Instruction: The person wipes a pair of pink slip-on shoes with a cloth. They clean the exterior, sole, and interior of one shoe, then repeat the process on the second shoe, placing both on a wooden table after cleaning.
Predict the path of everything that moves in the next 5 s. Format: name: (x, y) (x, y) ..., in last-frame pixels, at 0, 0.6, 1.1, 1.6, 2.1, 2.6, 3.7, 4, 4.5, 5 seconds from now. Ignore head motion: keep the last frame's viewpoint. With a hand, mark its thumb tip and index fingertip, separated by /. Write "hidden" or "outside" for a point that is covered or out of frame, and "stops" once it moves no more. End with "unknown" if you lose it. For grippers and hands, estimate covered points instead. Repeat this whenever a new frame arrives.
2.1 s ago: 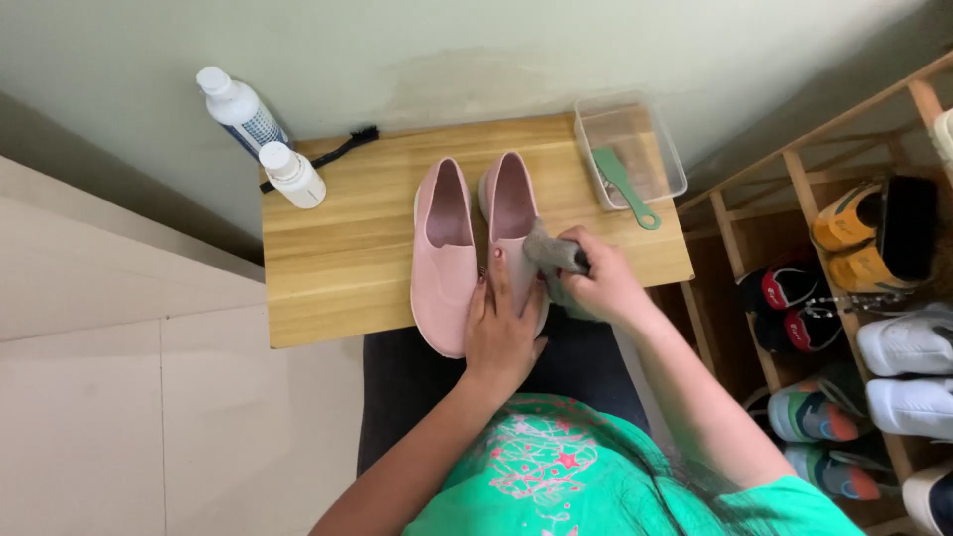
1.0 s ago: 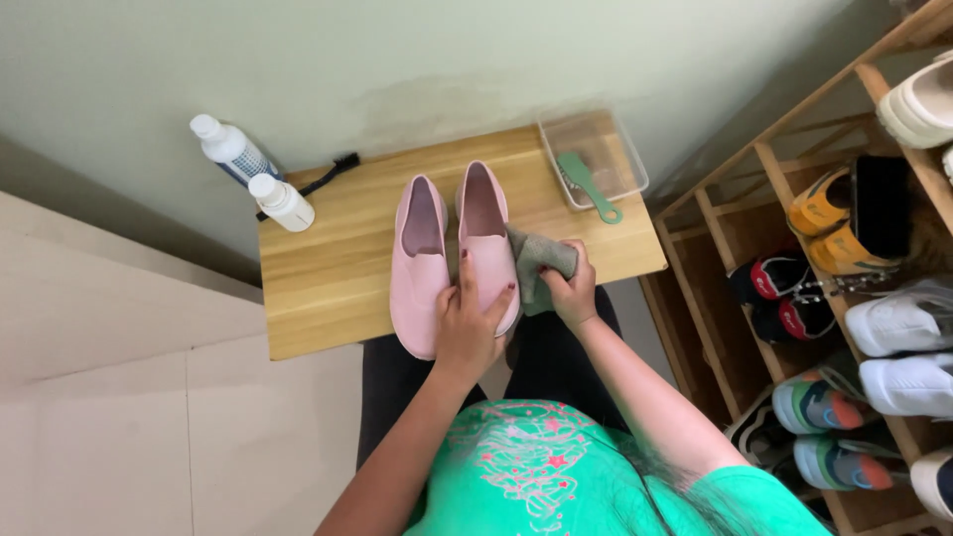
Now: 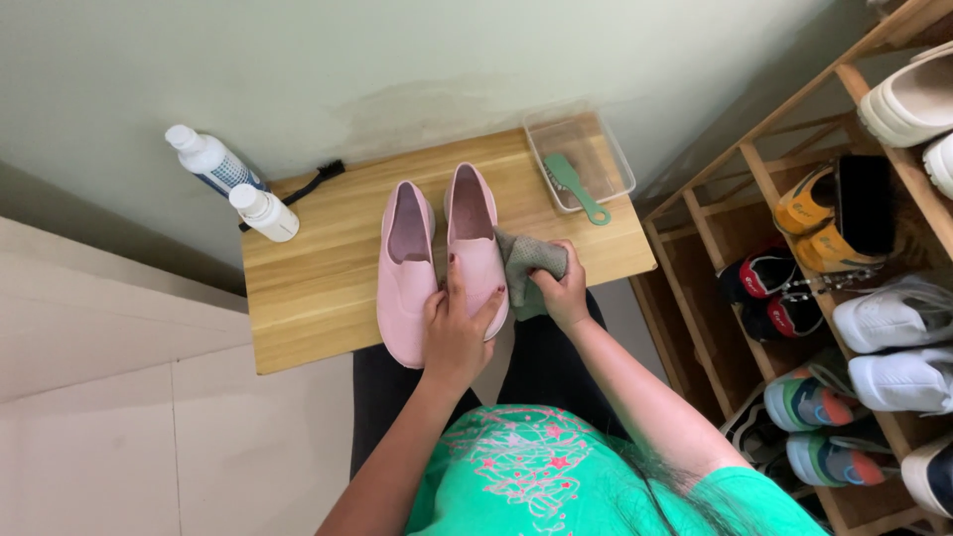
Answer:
pink slip-on shoe: (474, 250) (456, 257) (460, 207) (463, 183) (489, 187) (404, 215) (418, 238) (434, 242) (444, 233) (444, 241)
gray-green cloth: (529, 268) (530, 268) (527, 270) (549, 253) (533, 261) (534, 251) (523, 304) (503, 290) (497, 287) (514, 284)
left hand: (486, 331)/(502, 291) (428, 306)/(458, 292) (505, 227)/(442, 166) (466, 211)/(417, 124) (492, 222)/(457, 126) (357, 206)/(367, 169) (385, 228)/(393, 181) (412, 220)/(401, 177) (434, 218)/(400, 150) (438, 247)/(385, 158)
right hand: (531, 271)/(544, 249) (539, 263)/(549, 248) (534, 267)/(542, 244) (548, 238)/(575, 215) (524, 228)/(541, 208) (561, 249)/(564, 235) (512, 262)/(537, 254) (508, 271)/(506, 248) (479, 284)/(484, 276) (518, 277)/(513, 256)

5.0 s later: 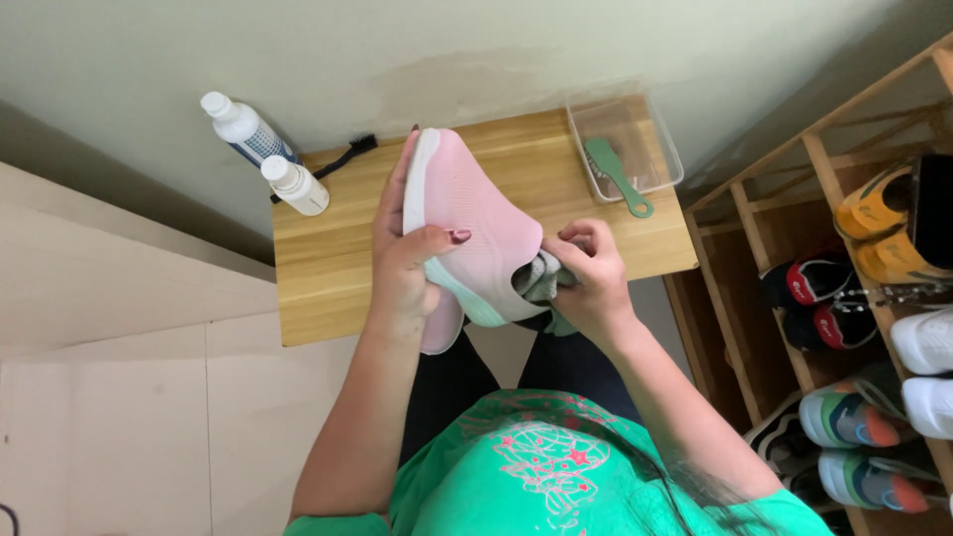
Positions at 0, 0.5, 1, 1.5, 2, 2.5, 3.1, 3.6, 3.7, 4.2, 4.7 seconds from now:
pink slip-on shoe: (471, 231) (442, 231) (410, 223) (463, 233) (483, 248) (501, 254) (491, 250) (505, 251) (508, 247) (524, 230) (519, 214)
gray-green cloth: (542, 277) (573, 284) (593, 250) (510, 288) (555, 400) (554, 356) (540, 318) (544, 322) (542, 320) (555, 299) (552, 297)
left hand: (464, 237)/(413, 138) (418, 230)/(382, 153) (365, 229)/(349, 178) (450, 242)/(408, 137) (436, 209)/(458, 189) (444, 209)/(444, 171) (448, 211)/(455, 183) (460, 212)/(482, 201) (485, 216)/(461, 171) (541, 264)/(502, 202) (518, 235)/(500, 198)
right hand: (546, 269)/(543, 247) (589, 237)/(542, 210) (614, 223)/(584, 214) (512, 292)/(512, 284) (510, 327)/(488, 309) (539, 300)/(563, 277) (542, 298)/(541, 278) (555, 297)/(538, 300) (552, 306)/(535, 301) (555, 275)/(546, 266) (562, 293)/(540, 288)

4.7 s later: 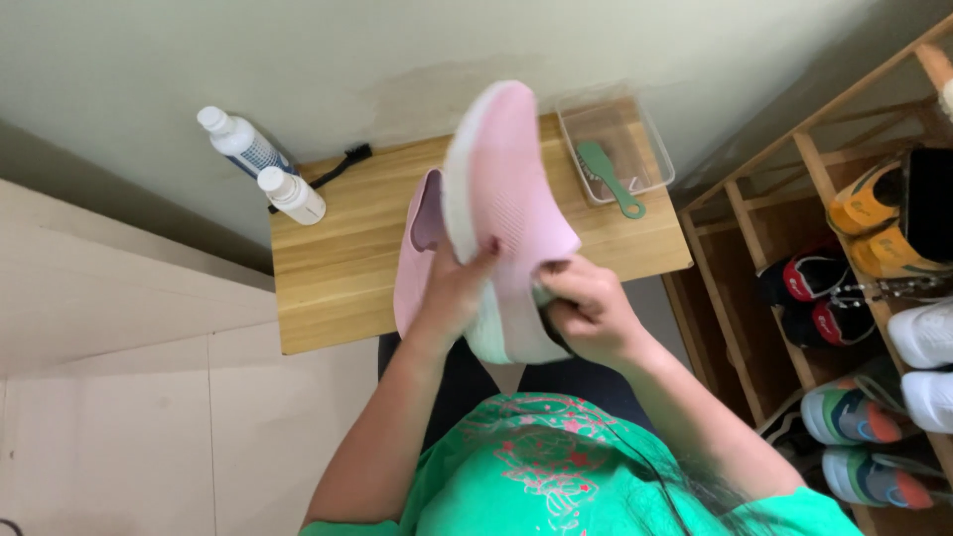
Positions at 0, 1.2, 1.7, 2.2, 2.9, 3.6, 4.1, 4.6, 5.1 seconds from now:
pink slip-on shoe: (509, 220) (479, 237) (494, 239) (499, 226) (498, 212) (492, 212) (502, 196) (507, 237) (493, 223)
gray-green cloth: (545, 301) (532, 293) (532, 290) (531, 308) (530, 284) (523, 280) (542, 259) (532, 279) (534, 282)
left hand: (509, 240)/(491, 204) (480, 232)/(460, 198) (493, 240)/(473, 201) (505, 227)/(479, 182) (494, 224)/(479, 182) (487, 219)/(451, 165) (504, 204)/(473, 161) (517, 250)/(487, 185) (526, 331)/(501, 217)
right hand: (555, 297)/(532, 292) (524, 308)/(523, 277) (525, 290)/(525, 286) (512, 320)/(504, 303) (521, 300)/(519, 257) (516, 300)/(515, 272) (527, 268)/(532, 271) (523, 275)/(521, 270) (541, 277)/(533, 272)

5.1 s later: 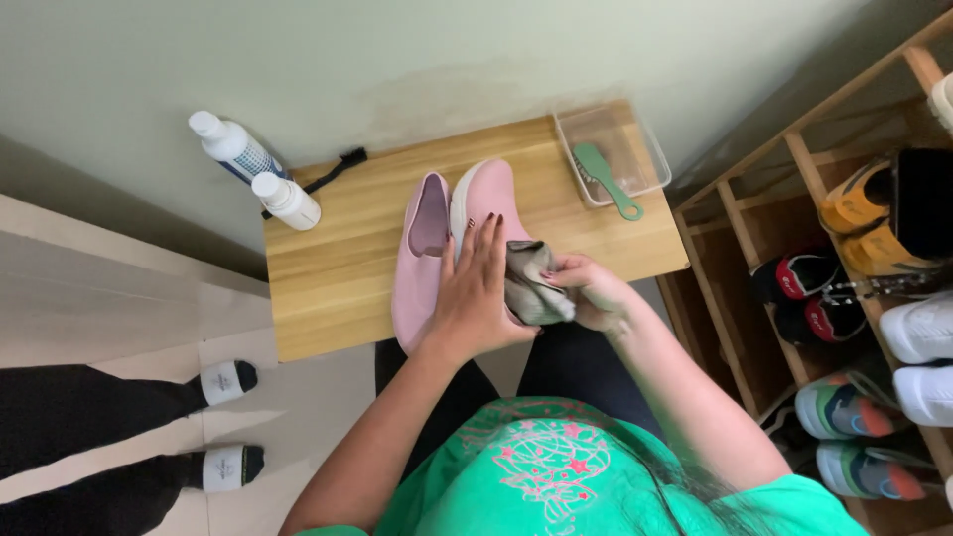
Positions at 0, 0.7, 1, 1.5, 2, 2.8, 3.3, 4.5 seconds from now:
gray-green cloth: (535, 284) (585, 286) (585, 285) (581, 287) (579, 287) (575, 289) (578, 290) (529, 263)
left hand: (528, 333)/(503, 220) (526, 323)/(498, 219) (526, 324)/(503, 220) (525, 327)/(518, 223) (524, 330)/(526, 225) (521, 329)/(536, 241) (520, 318)/(534, 258) (529, 278)/(518, 265)
right hand: (541, 279)/(533, 274) (620, 282)/(601, 277) (619, 282)/(600, 278) (612, 285)/(593, 280) (606, 284)/(588, 279) (602, 286)/(588, 282) (601, 284)/(587, 281) (553, 278)/(542, 243)

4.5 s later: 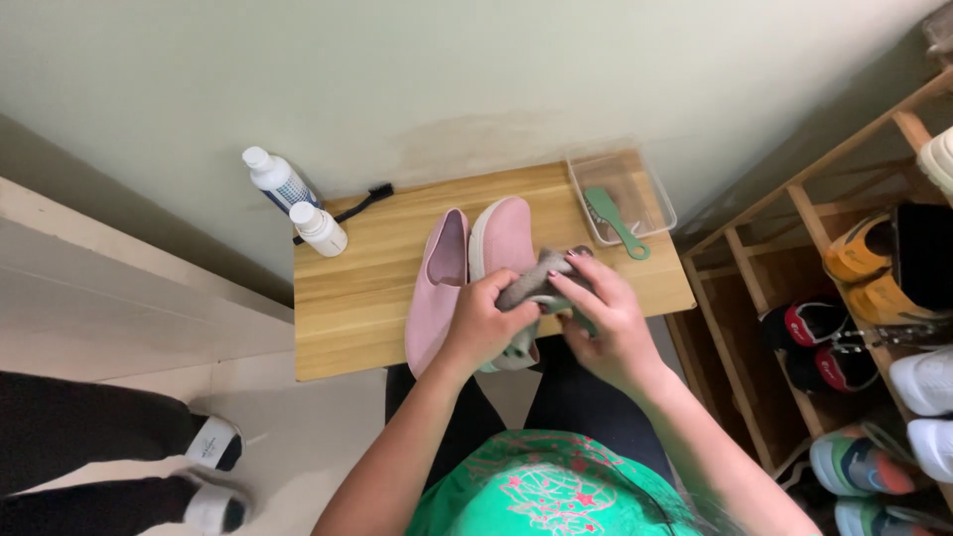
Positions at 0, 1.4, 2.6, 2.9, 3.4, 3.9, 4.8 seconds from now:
pink slip-on shoe: (503, 256) (503, 256) (503, 256) (503, 256) (503, 256) (503, 256) (548, 313)
gray-green cloth: (539, 295) (540, 307) (592, 288) (580, 319) (568, 319) (594, 314) (594, 360)
left hand: (538, 309)/(528, 297) (476, 289)/(484, 310) (521, 295)/(515, 261) (561, 328)/(530, 260) (553, 342)/(556, 303) (470, 333)/(451, 299) (554, 347)/(534, 340)
right hand: (561, 310)/(551, 276) (613, 295)/(589, 275) (615, 275)/(619, 230) (577, 310)/(573, 292) (567, 327)/(587, 278) (599, 316)/(601, 292) (582, 369)/(573, 347)

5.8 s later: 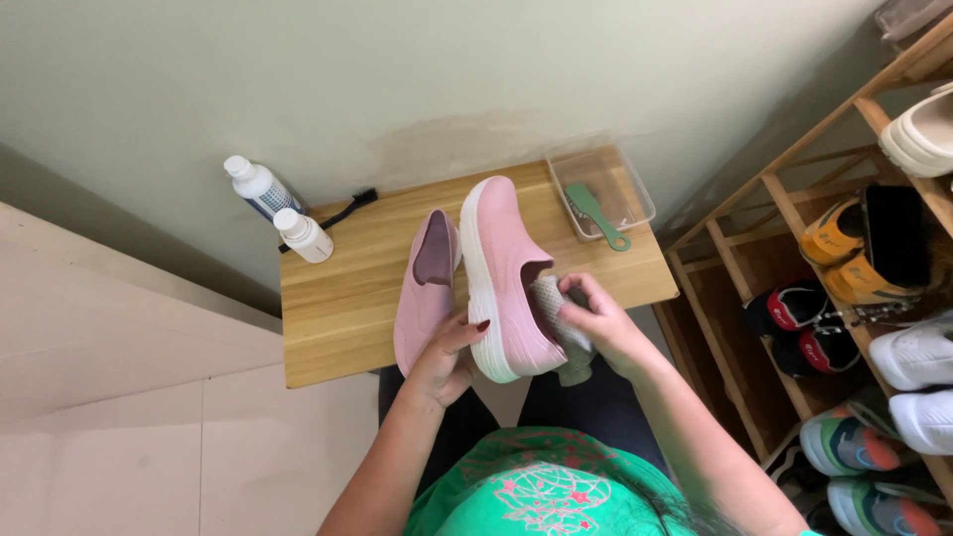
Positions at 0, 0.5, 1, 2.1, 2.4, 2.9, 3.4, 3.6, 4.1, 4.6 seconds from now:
pink slip-on shoe: (503, 277) (401, 215) (394, 186) (540, 256) (543, 268) (431, 170) (471, 166) (499, 177) (531, 205) (533, 210)
gray-green cloth: (560, 325) (589, 284) (579, 299) (546, 344) (552, 347) (615, 265) (559, 280) (529, 267) (548, 309) (557, 292)
left hand: (488, 325)/(501, 307) (456, 326)/(466, 282) (436, 312)/(444, 234) (514, 310)/(503, 241) (502, 312)/(504, 244) (397, 276)/(416, 227) (420, 266)/(420, 205) (446, 273)/(451, 204) (495, 276)/(490, 203) (509, 279)/(494, 220)
right hand: (555, 309)/(559, 291) (579, 278)/(574, 250) (569, 297)/(563, 266) (524, 343)/(535, 339) (523, 357)/(534, 331) (600, 285)/(653, 251) (562, 306)/(582, 303) (550, 281)/(548, 289) (540, 318)/(555, 292) (549, 282)/(559, 297)

